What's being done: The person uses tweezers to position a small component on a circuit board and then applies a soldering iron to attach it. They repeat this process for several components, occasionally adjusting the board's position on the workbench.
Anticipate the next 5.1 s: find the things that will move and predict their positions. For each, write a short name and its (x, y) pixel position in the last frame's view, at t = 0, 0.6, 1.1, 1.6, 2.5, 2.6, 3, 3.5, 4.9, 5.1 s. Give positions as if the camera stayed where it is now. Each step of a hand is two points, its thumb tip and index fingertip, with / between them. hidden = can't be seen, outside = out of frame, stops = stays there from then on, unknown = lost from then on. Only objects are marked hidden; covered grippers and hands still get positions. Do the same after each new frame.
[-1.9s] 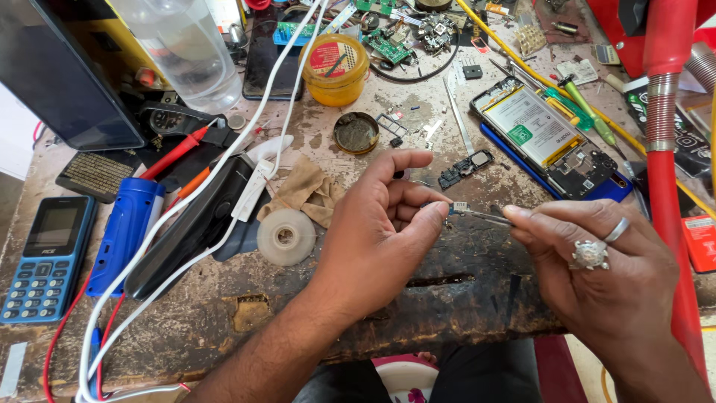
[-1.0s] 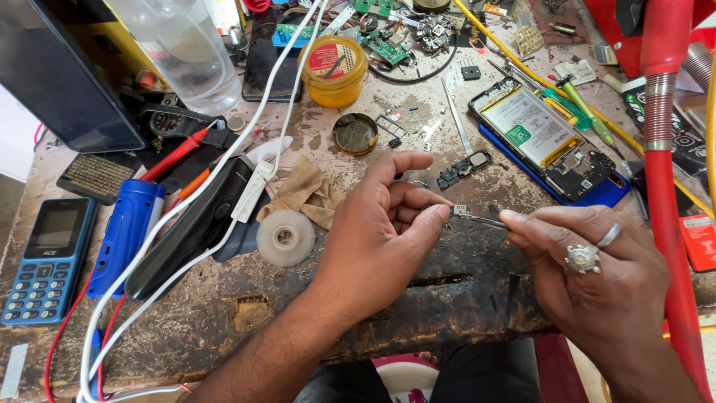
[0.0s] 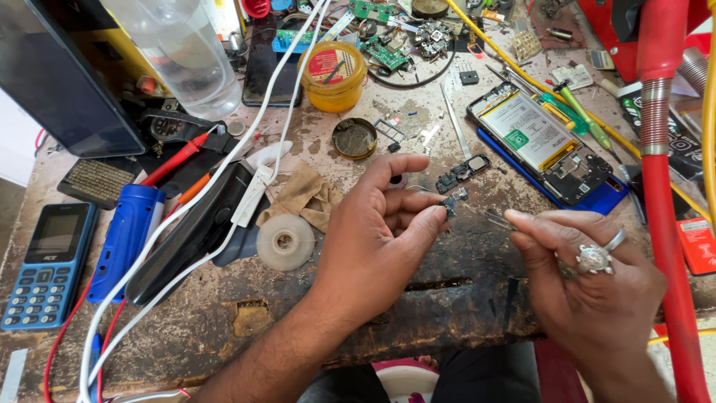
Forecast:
black metal tweezers: (512, 226) (491, 221) (492, 223) (504, 223) (522, 221) (518, 221) (513, 224) (504, 221) (506, 222) (508, 225)
right hand: (518, 231)/(521, 212) (492, 222)/(496, 206) (491, 224)/(499, 207) (503, 223)/(516, 209) (497, 228)/(511, 226) (494, 225)/(506, 227) (494, 231)/(501, 226) (484, 224)/(495, 225) (487, 235)/(499, 223) (490, 238)/(505, 229)

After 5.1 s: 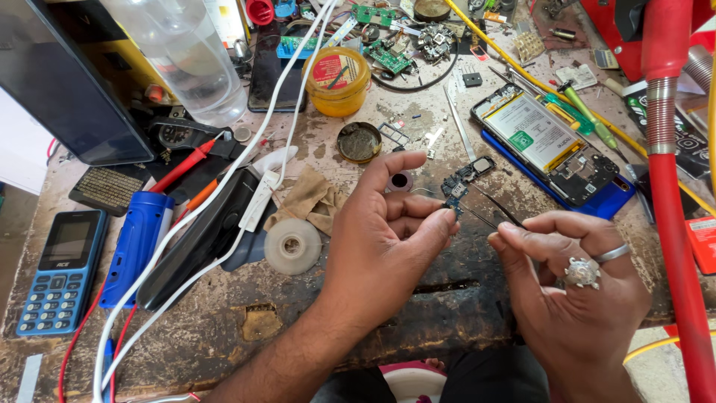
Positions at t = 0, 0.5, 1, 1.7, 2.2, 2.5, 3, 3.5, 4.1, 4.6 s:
black metal tweezers: (515, 226) (515, 223) (523, 223) (520, 224) (525, 225) (531, 226) (530, 220) (523, 227) (517, 230) (526, 238)
right hand: (496, 239)/(511, 230) (494, 234)/(510, 228) (497, 232)/(511, 224) (496, 233)/(511, 226) (501, 237)/(518, 233) (503, 232)/(516, 228) (505, 224)/(520, 226) (495, 235)/(512, 233) stops

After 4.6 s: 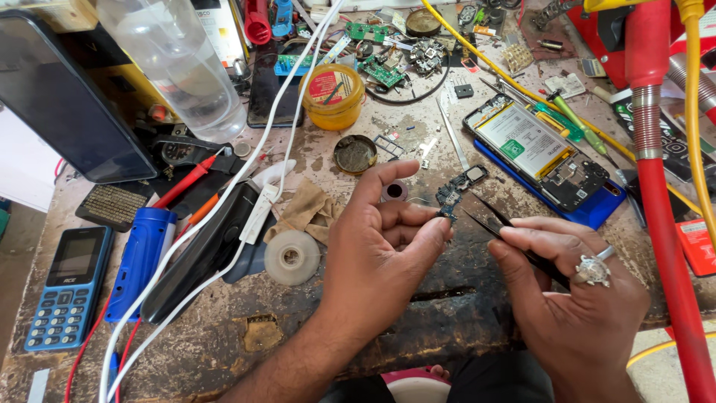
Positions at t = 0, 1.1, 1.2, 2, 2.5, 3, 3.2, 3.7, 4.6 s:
small blue circuit board: (446, 210) (447, 213) (448, 212) (447, 211) (438, 226) (440, 224) (437, 220) (439, 227) (443, 241)
black metal tweezers: (522, 244) (534, 233) (531, 229) (523, 244) (547, 237) (544, 227) (559, 227) (548, 243) (416, 173)
left hand: (441, 224)/(414, 167) (440, 226)/(418, 174) (439, 224)/(417, 175) (438, 222)/(416, 174) (420, 220)/(429, 212) (420, 213)/(433, 205) (424, 224)/(426, 218) (457, 239)/(496, 199) (440, 200)/(432, 183)
right hand: (495, 245)/(509, 233) (505, 236)/(522, 228) (514, 228)/(530, 216) (511, 240)/(519, 221) (550, 236)/(550, 213) (556, 241)/(544, 235) (554, 250)/(553, 227) (522, 247)/(550, 223) (450, 266)/(451, 209)

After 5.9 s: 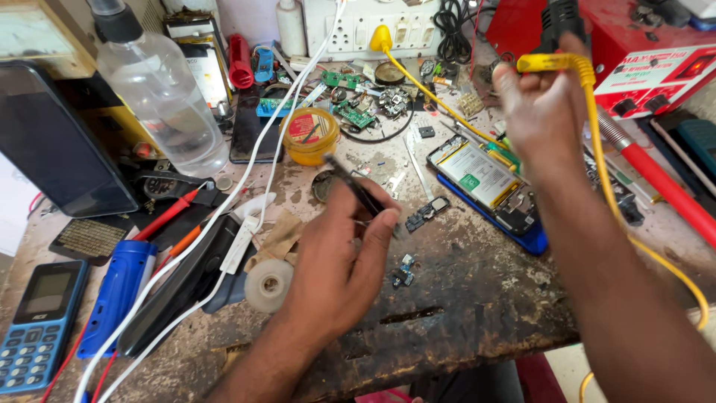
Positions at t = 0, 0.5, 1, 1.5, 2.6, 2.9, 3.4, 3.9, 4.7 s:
black metal tweezers: (361, 194) (413, 227) (351, 190) (342, 193) (355, 236) (359, 236) (367, 238) (368, 238) (383, 239)
yellow soldering iron: (537, 63) (598, 140) (548, 219) (538, 217) (533, 214) (534, 214) (607, 261) (612, 276) (459, 229)
left hand: (389, 214)/(381, 203) (410, 292)/(386, 240) (366, 211)/(371, 225) (369, 202)/(370, 191) (386, 246)/(372, 237) (390, 246)/(376, 239) (392, 250)/(383, 240) (394, 251)/(380, 236) (408, 254)/(393, 239)
right hand: (499, 74)/(544, 59) (632, 127)/(613, 150) (564, 198)/(566, 211) (556, 195)/(555, 208) (554, 190)/(555, 205) (554, 190)/(554, 201) (637, 280)/(630, 273) (643, 297)/(622, 282) (437, 281)/(459, 243)

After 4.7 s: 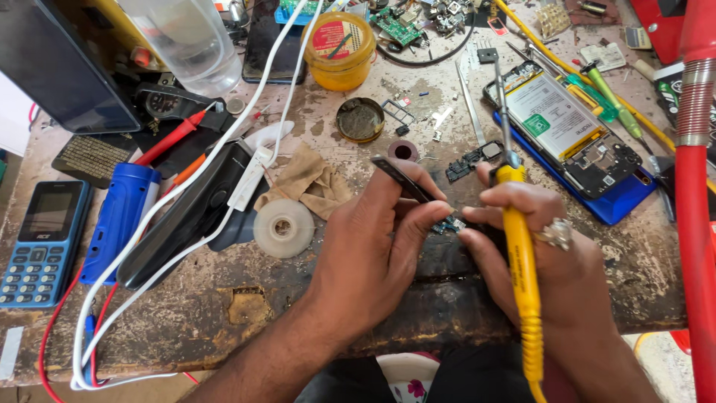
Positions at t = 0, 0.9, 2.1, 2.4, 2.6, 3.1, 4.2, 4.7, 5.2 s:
yellow soldering iron: (511, 185) (693, 280) (638, 281) (640, 281) (638, 281) stops
right hand: (466, 237)/(501, 199) (698, 315)/(692, 292) (675, 291)/(673, 292) (675, 292)/(664, 295) (675, 292)/(668, 295) (675, 290)/(671, 291) (668, 296)/(666, 295) stops

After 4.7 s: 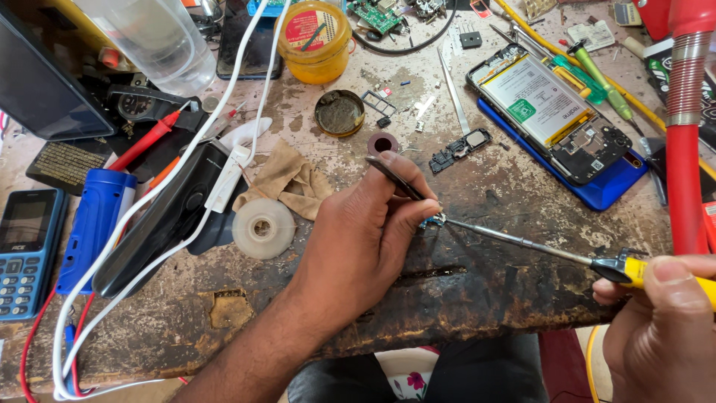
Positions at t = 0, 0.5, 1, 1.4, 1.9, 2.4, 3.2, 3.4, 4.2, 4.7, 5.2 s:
left hand: (431, 203)/(417, 190) (429, 205)/(416, 191) (429, 205)/(416, 191) (429, 205)/(416, 191) (427, 205)/(417, 194) (433, 207)/(419, 195) (418, 207)/(404, 191) stops
right hand: (666, 281)/(663, 278) (667, 280)/(662, 279) (665, 280)/(661, 278) (666, 278)/(660, 279) (675, 270)/(665, 278) (669, 271)/(658, 275) (663, 271)/(656, 275) stops

